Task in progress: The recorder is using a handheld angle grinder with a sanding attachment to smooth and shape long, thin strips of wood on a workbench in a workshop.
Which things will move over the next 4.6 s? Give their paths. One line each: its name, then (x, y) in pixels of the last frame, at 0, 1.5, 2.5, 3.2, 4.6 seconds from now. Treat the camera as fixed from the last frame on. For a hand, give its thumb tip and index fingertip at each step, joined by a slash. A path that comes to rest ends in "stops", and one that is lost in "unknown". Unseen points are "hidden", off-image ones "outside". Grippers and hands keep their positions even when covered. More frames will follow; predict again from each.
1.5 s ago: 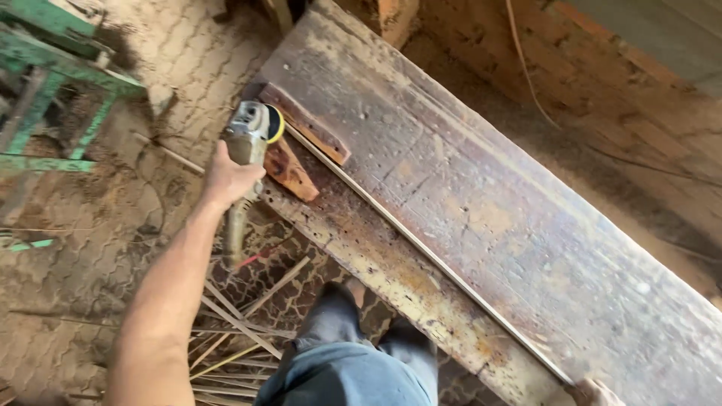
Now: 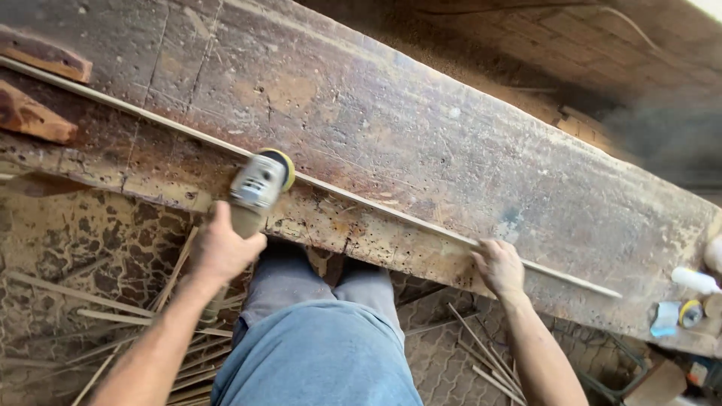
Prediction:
angle grinder with yellow sanding pad: (244, 220) (417, 294) (530, 316) (526, 310) (563, 320)
long thin wooden strip: (310, 180) (320, 175) (413, 234) (410, 230) (407, 220)
left hand: (259, 237)/(236, 216) (427, 314)/(404, 290) (536, 333)/(516, 314) (530, 329)/(511, 308) (562, 340)/(553, 315)
right hand: (474, 256)/(480, 247) (565, 277)/(572, 271) (579, 290)/(584, 287) stops

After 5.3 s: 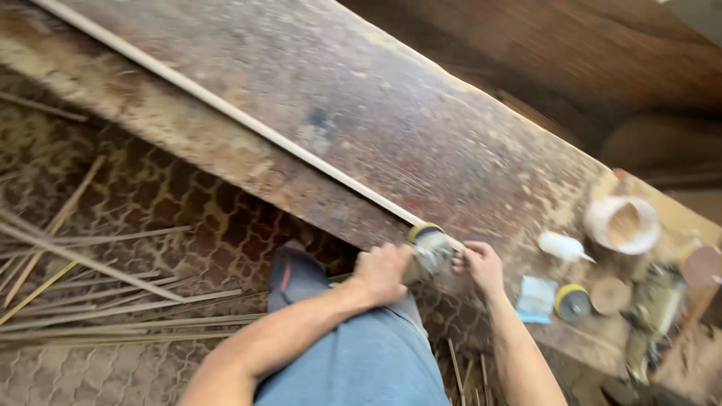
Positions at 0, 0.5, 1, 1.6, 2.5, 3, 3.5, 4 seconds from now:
angle grinder with yellow sanding pad: (415, 265) (288, 210) (131, 123) (183, 140) outside (62, 62) outside (27, 54)
long thin wooden strip: (220, 106) (202, 107) (193, 100) (149, 75) (120, 46) (142, 61) stops
left hand: (398, 287)/(398, 254) (287, 232)/(273, 198) (146, 138)/(128, 117) (181, 160)/(170, 130) outside (56, 76)/(55, 55) outside (23, 67)/(17, 46)
right hand: (465, 250)/(463, 243) (436, 250)/(446, 247) (362, 201)/(370, 196) (296, 154)/(305, 148) (196, 88)/(202, 79) (201, 95)/(210, 86) (205, 103)/(213, 93) (204, 104)/(213, 95)

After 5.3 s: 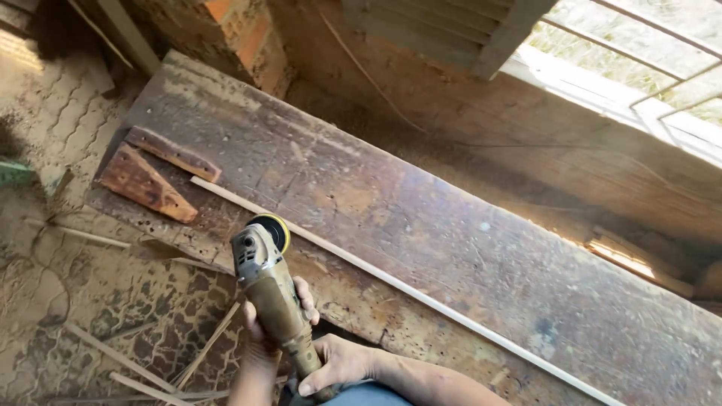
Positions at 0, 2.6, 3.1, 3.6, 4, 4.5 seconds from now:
angle grinder with yellow sanding pad: (278, 304) hidden hidden (313, 298) (352, 320) (515, 346)
long thin wooden strip: (423, 299) (462, 385) outside outside stops
right hand: (301, 391)/(295, 380) (390, 323)/(396, 320) outside outside/(457, 401) outside outside

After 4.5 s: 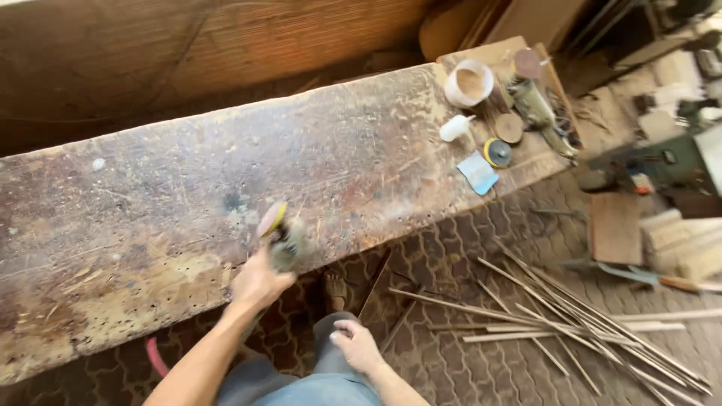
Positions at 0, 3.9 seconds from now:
left hand: (290, 275)/(272, 247) outside

